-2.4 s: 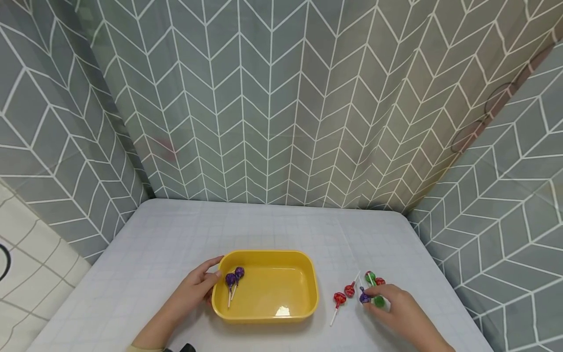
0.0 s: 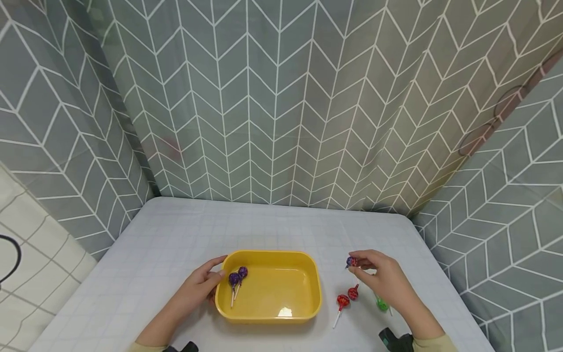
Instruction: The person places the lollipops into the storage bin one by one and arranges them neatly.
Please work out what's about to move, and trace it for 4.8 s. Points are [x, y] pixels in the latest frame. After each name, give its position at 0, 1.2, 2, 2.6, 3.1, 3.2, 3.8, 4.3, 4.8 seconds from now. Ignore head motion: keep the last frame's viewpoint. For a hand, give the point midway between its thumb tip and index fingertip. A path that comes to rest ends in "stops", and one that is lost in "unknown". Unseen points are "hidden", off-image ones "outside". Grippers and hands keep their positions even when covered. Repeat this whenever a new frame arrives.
purple lollipop: [351, 262] [333, 255] [317, 254] [304, 253] [291, 253] [289, 253] [271, 254] [259, 257] [251, 263]
right hand: [350, 266] [333, 255] [315, 254] [302, 254] [290, 254] [287, 255] [269, 254] [258, 258] [249, 264]

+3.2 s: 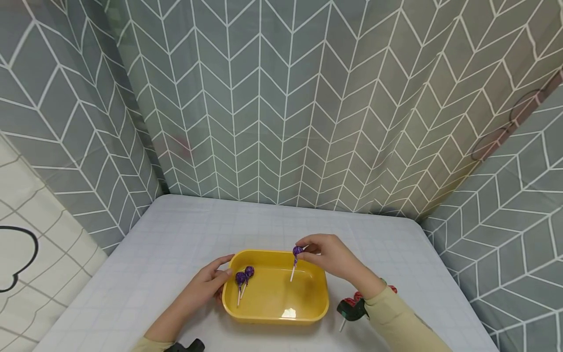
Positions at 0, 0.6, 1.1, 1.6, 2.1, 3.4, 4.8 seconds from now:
purple lollipop: [296, 254] [279, 254] [267, 257] [259, 262] [256, 271] [253, 281] [254, 281]
right hand: [295, 255] [277, 254] [266, 257] [256, 263] [254, 272] [252, 282] [254, 274]

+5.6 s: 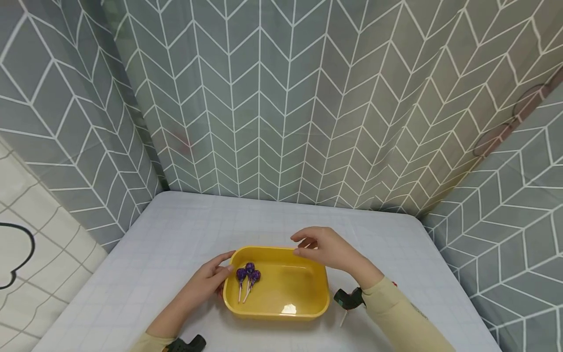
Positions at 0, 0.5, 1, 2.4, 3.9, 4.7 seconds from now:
right hand: [291, 250] [315, 246] [337, 249] [362, 278] [346, 303] [348, 297]

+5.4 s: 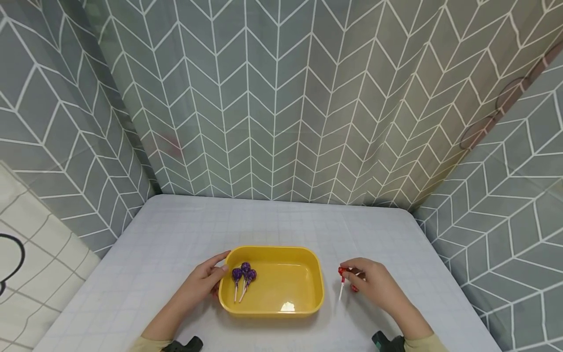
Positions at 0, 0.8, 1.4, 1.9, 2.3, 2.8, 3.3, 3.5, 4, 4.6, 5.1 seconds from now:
red lollipop: [342, 274] [328, 260] [308, 256] [290, 254] [281, 254] [271, 255] [264, 260] [263, 264] [262, 271] stops
right hand: [341, 275] [326, 261] [306, 255] [286, 255] [278, 254] [267, 254] [260, 262] [258, 266] [257, 273] stops

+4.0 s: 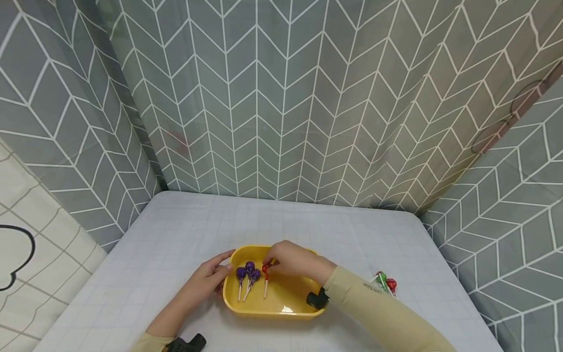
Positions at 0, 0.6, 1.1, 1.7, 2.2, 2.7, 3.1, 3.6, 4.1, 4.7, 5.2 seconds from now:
right hand: [262, 273] [262, 274] [262, 274] [267, 262] [286, 251] [311, 248] [331, 249] [350, 265] [354, 284] [357, 295] [357, 295]

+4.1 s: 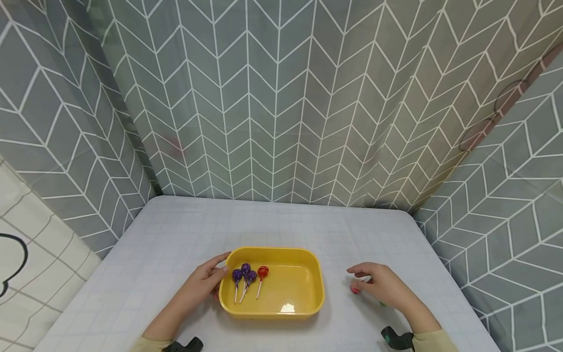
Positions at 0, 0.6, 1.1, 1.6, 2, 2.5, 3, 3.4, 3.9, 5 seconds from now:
red lollipop: [355, 289] [355, 289] [356, 286] [348, 274] [342, 265] [339, 259] [331, 257] [320, 256] [302, 257] [283, 262]
right hand: [349, 282] [352, 292] [351, 293] [344, 277] [338, 268] [334, 263] [326, 257] [315, 256] [299, 260] [280, 263]

